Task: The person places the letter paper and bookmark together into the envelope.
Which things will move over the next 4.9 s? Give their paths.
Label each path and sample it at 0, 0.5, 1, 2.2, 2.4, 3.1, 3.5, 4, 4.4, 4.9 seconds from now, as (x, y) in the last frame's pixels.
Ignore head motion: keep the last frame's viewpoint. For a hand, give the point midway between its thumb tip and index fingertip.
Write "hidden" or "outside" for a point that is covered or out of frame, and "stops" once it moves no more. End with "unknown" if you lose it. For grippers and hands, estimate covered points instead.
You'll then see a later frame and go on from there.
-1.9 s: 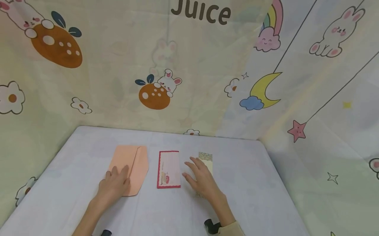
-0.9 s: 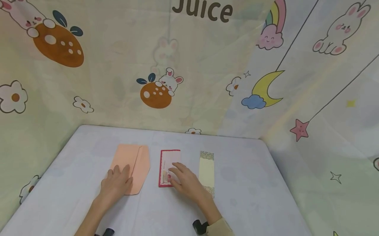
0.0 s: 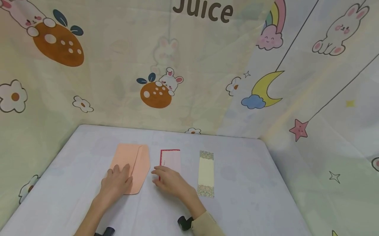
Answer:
left hand: (130, 176) (130, 174) (130, 176) (133, 184) (132, 187) stops
right hand: (153, 179) (145, 181) (140, 183) (138, 184) (139, 184) (139, 185) (147, 177) (161, 173) (169, 172) (169, 171)

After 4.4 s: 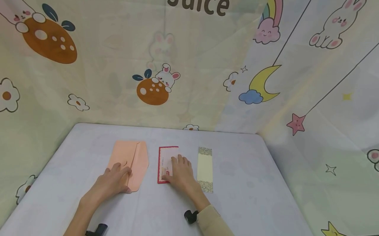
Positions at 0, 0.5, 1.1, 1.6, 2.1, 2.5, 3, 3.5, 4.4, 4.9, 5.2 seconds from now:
red-bordered letter paper: (168, 165) (169, 165) (168, 165) (167, 165) (167, 165) (167, 164) (167, 164) (165, 163) (155, 162) (152, 163) (150, 163)
right hand: (167, 169) (168, 169) (170, 170) (175, 165) (177, 167) (178, 166) (177, 166) (176, 165) (166, 165) (162, 165) (160, 165)

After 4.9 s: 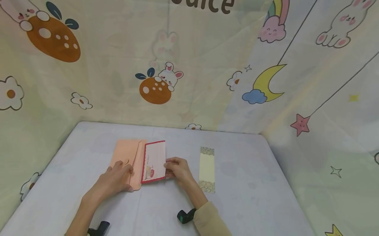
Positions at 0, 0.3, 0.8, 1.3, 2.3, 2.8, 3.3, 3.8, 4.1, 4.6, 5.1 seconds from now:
red-bordered letter paper: (155, 162) (152, 162) (150, 162) (147, 162) (142, 162) (141, 162) (140, 162) (138, 163) (137, 163) stops
right hand: (165, 164) (163, 164) (160, 164) (157, 164) (150, 166) (147, 166) (145, 166) (143, 167) (141, 167) (139, 167) (136, 167)

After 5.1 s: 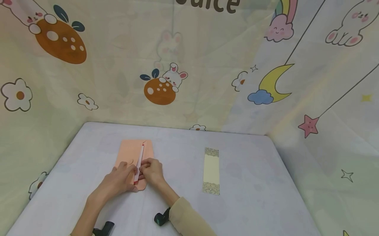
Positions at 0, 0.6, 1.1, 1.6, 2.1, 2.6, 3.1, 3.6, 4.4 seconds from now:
right hand: (140, 168) (138, 168) (138, 168) (145, 168) (163, 169) (183, 170) (203, 171) (215, 172) (213, 172)

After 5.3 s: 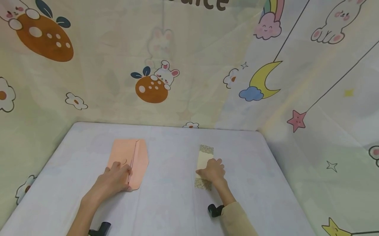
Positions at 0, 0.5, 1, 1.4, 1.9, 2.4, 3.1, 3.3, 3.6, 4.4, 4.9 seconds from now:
cream bookmark with patterned ends: (204, 167) (204, 167) (205, 166) (204, 166) (202, 166) (198, 165) (193, 165) (191, 165) (186, 166) (177, 167) (172, 167)
right hand: (204, 171) (208, 167) (212, 166) (213, 166) (209, 165) (206, 165) (199, 165) (197, 166) (193, 166) (184, 166) (178, 165)

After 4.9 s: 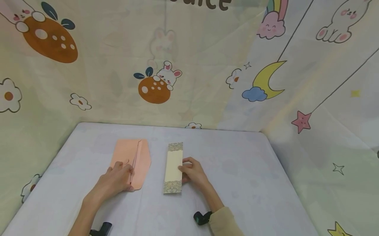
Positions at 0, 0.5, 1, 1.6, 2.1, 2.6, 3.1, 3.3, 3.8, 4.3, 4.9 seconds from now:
cream bookmark with patterned ends: (174, 167) (169, 166) (164, 165) (157, 164) (152, 163) (148, 163) (145, 163) (145, 163) (143, 163) stops
right hand: (181, 166) (176, 164) (171, 163) (164, 162) (158, 161) (154, 161) (151, 161) (151, 161) (148, 163) stops

